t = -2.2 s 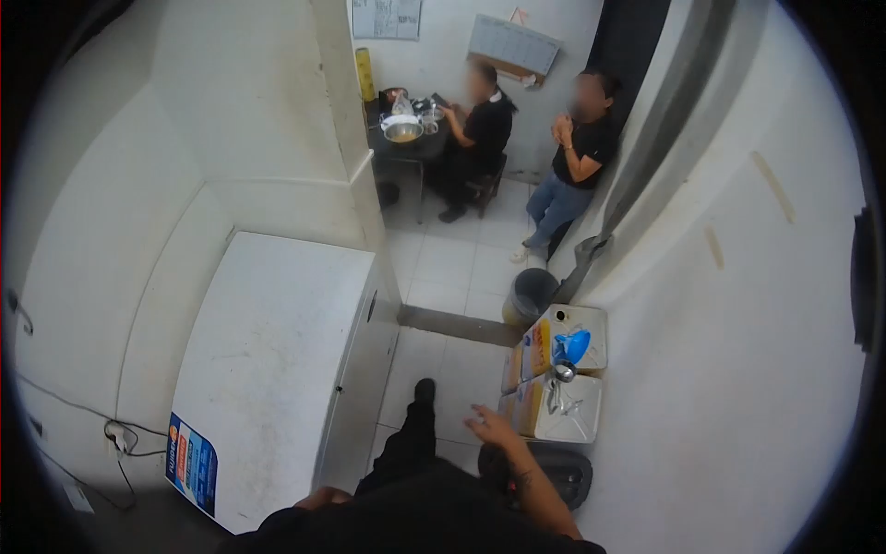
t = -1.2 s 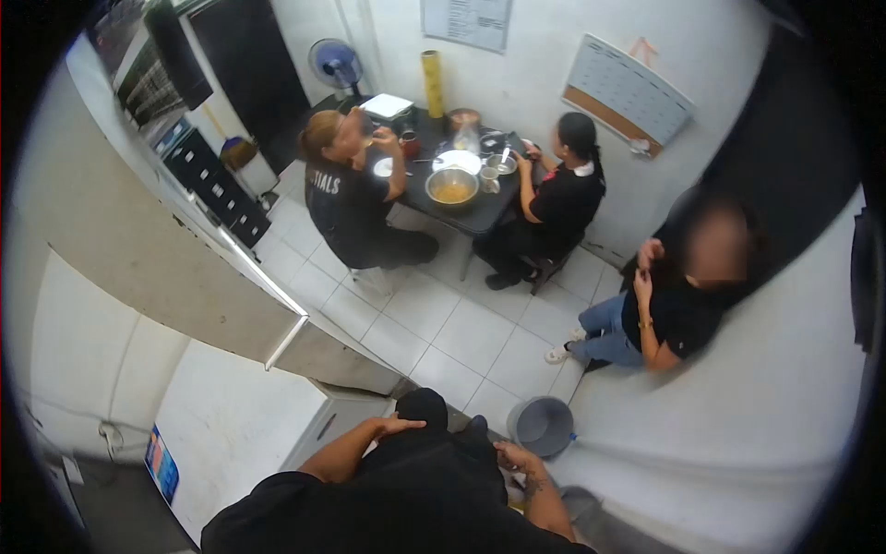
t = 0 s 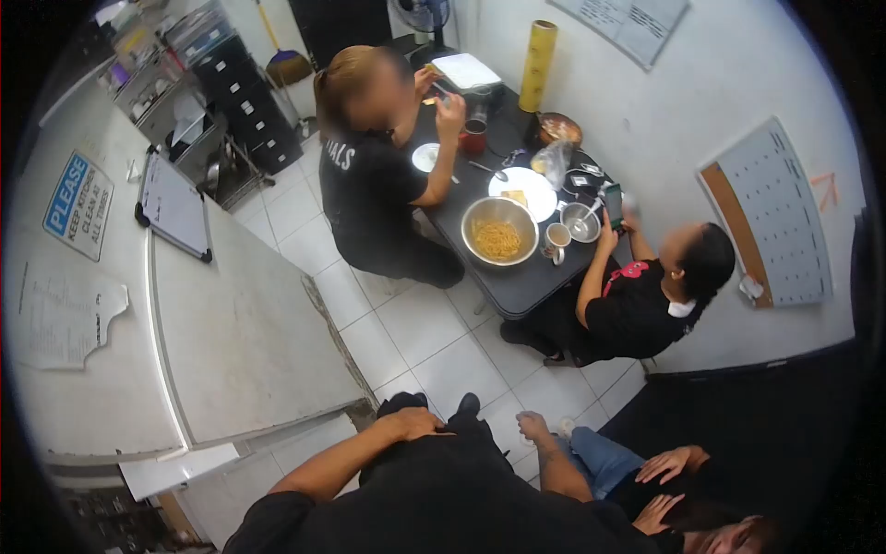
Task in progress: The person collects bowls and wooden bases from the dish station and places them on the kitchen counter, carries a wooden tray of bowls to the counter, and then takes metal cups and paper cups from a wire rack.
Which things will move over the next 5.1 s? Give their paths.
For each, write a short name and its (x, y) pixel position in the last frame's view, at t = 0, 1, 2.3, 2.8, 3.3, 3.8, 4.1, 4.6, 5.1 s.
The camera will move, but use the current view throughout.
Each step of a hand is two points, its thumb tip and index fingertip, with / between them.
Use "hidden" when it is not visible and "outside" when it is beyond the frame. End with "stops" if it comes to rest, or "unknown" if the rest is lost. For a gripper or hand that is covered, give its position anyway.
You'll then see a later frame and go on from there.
left hand: (451, 435)/(437, 430) (318, 350)/(323, 356) (239, 234)/(241, 244) (247, 153)/(247, 166) (229, 119)/(230, 130) (197, 124)/(200, 127) (190, 128)/(189, 142) (165, 132)/(166, 146) (162, 146)/(160, 162)
right hand: (516, 415)/(516, 414) (332, 354)/(337, 349) (254, 254)/(257, 259) (247, 166)/(252, 168) (243, 132)/(244, 136) (210, 128)/(211, 134) (204, 127)/(204, 132) (180, 143)/(181, 148) (176, 152)/(178, 157)

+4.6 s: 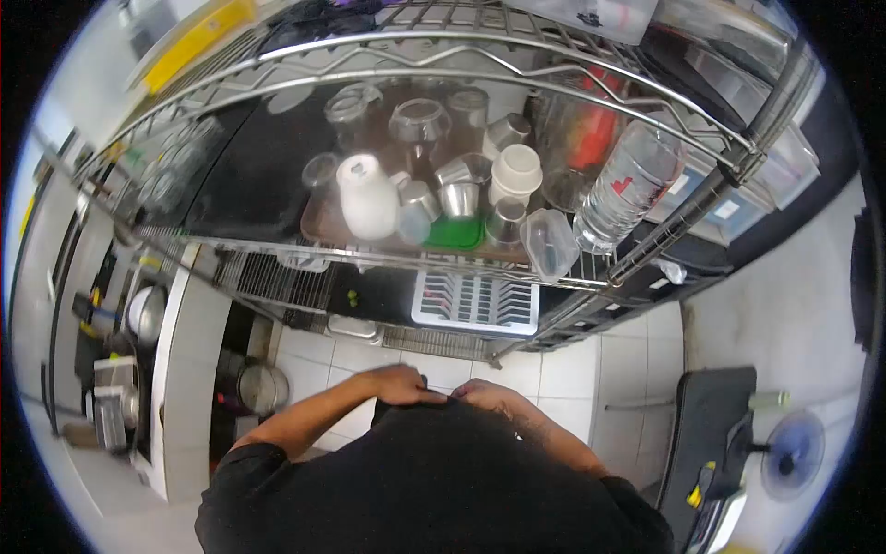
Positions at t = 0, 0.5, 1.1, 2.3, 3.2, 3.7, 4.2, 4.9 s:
small metal cup: (507, 132) (507, 132) (507, 132) hidden (507, 130) (559, 193) (539, 309) (539, 330)
small metal cup: (460, 199) (460, 199) (460, 199) (460, 199) (460, 199) (469, 205) (539, 306) hidden
left hand: (445, 401)/(419, 401) (406, 390)/(380, 403) (417, 393)/(397, 399) (404, 274)/(403, 266) (392, 251)/(388, 237) (466, 216)/(474, 185) (537, 324)/(537, 315) (472, 166)/(464, 158)
right hand: (458, 410)/(451, 409) (431, 399)/(426, 400) (446, 416)/(449, 416) (490, 72)/(511, 45) (496, 134)/(515, 104) (535, 192)/(561, 159) (566, 313)/(536, 282) (573, 330)/(547, 299)

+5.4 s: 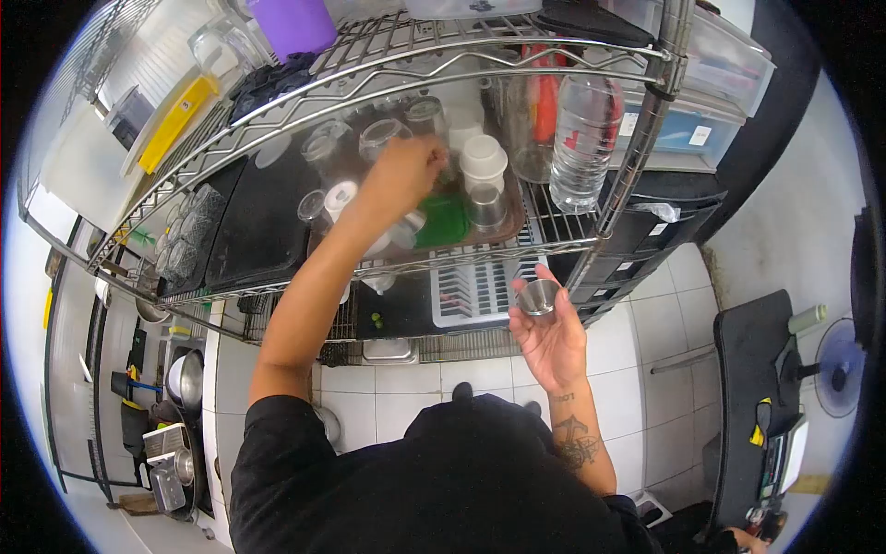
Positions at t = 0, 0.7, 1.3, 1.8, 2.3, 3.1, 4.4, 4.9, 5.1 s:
small metal cup: (537, 299) (540, 312) (552, 317) (542, 326) (521, 349) (527, 339) (566, 352) (580, 365) (577, 375)
small metal cup: (486, 205) (486, 205) (482, 198) (505, 314) hidden hidden hidden hidden hidden
small metal cup: (411, 222) (411, 222) (411, 222) (411, 222) (411, 222) (506, 274) hidden hidden hidden
stack of white paper cups: (483, 161) (483, 161) (483, 161) (483, 161) (483, 161) (483, 161) (488, 159) (435, 140) (452, 177)
left hand: (442, 167)/(439, 159) (499, 213)/(462, 180) (499, 220)/(457, 189) (508, 284)/(526, 292) (486, 284)/(476, 236) (519, 288)/(527, 240) (509, 184)/(481, 136) (465, 146)/(432, 128) (451, 170)/(477, 161)
right hand: (566, 290)/(541, 268) (557, 307)/(546, 281) (571, 310)/(558, 289) (566, 313)/(546, 293) (548, 341)/(523, 319) (555, 332)/(532, 312) (577, 348)/(568, 344) (589, 360)/(579, 357) (586, 371)/(578, 363)

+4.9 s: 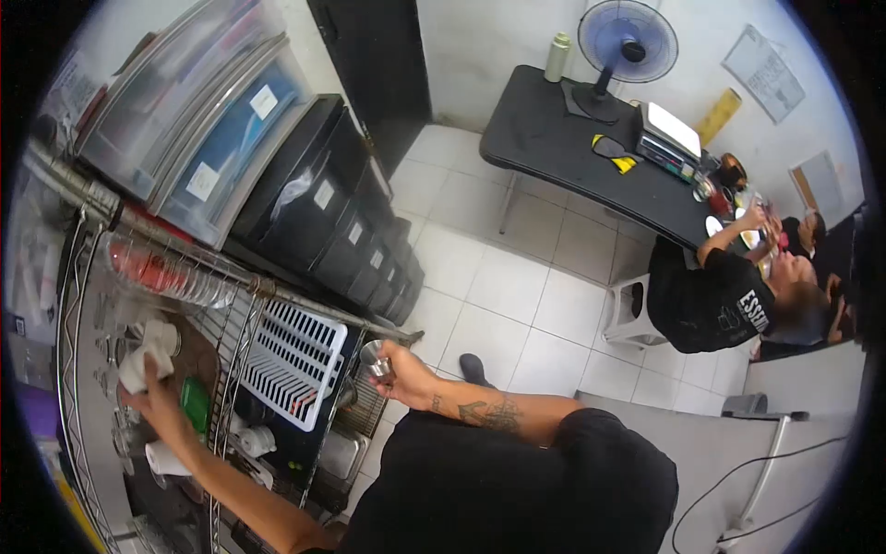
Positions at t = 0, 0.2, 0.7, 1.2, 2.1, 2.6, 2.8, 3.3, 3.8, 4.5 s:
small metal cup: (378, 361) (389, 366) (394, 404) (395, 416) (398, 437) (413, 428) (405, 423) (374, 440) (369, 446) hidden
stack of white paper cups: (143, 368) (155, 397) (339, 405) (368, 420) (374, 405) (393, 394) (388, 389) (360, 412) (347, 421) (358, 447)
short stack of white paper cups: (162, 337) (162, 337) (162, 337) (162, 337) (162, 330) (166, 322) (138, 342) (334, 387) (336, 401) hidden
left hand: (146, 361)/(132, 366) (139, 411)/(145, 378) (316, 395)/(336, 382) (343, 416)/(353, 427) (144, 347)/(119, 344) (171, 338)/(140, 326) (144, 360)/(111, 353) (327, 415)/(300, 402) (310, 428)/(309, 418) (329, 427)/(340, 420)
right hand: (377, 351)/(371, 357) (389, 357)/(380, 358) (372, 386)/(364, 369) (376, 429)/(362, 409) (381, 417)/(367, 422) (397, 407)/(382, 409) (391, 401)/(376, 403) (360, 426)/(348, 426) (346, 432)/(340, 428) (346, 461)/(333, 424)

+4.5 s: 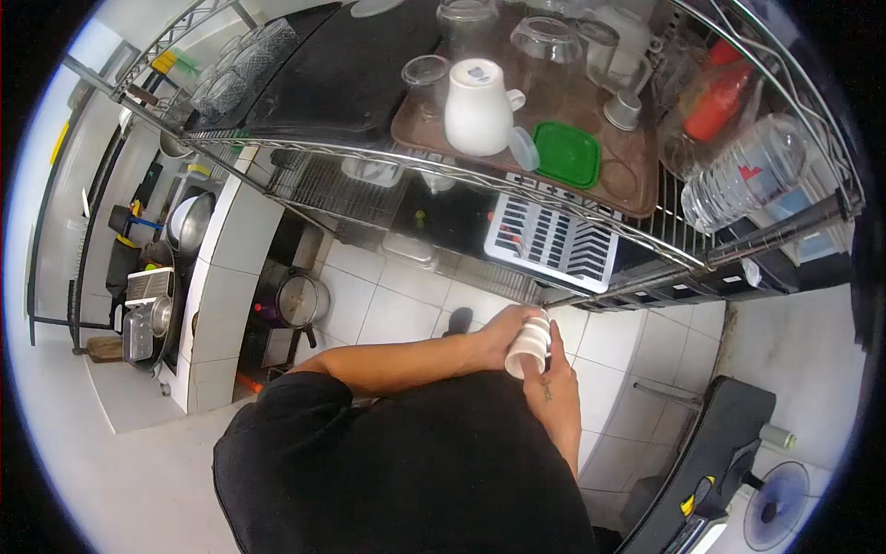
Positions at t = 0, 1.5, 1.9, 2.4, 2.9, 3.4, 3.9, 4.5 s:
small metal cup: hidden (579, 464) (620, 530) (661, 511) (712, 487) (749, 461) (796, 390) (815, 351)
stack of white paper cups: (527, 352) (559, 380) (640, 452) (690, 455) (743, 442) (750, 416) (784, 374) (790, 339)
left hand: (538, 309)/(545, 320) (582, 369)/(577, 388) (659, 445)/(648, 462) (700, 453)/(689, 465) (749, 443)/(740, 453) (756, 415)/(748, 427) (792, 385)/(774, 398) (795, 340)/(790, 344)
right hand: (529, 357)/(557, 328) (608, 449)/(596, 438) (637, 529)/(632, 516) (666, 517)/(667, 503) (715, 494)/(714, 485) (756, 461)/(751, 458) (801, 382)/(794, 391) (817, 345)/(814, 349)

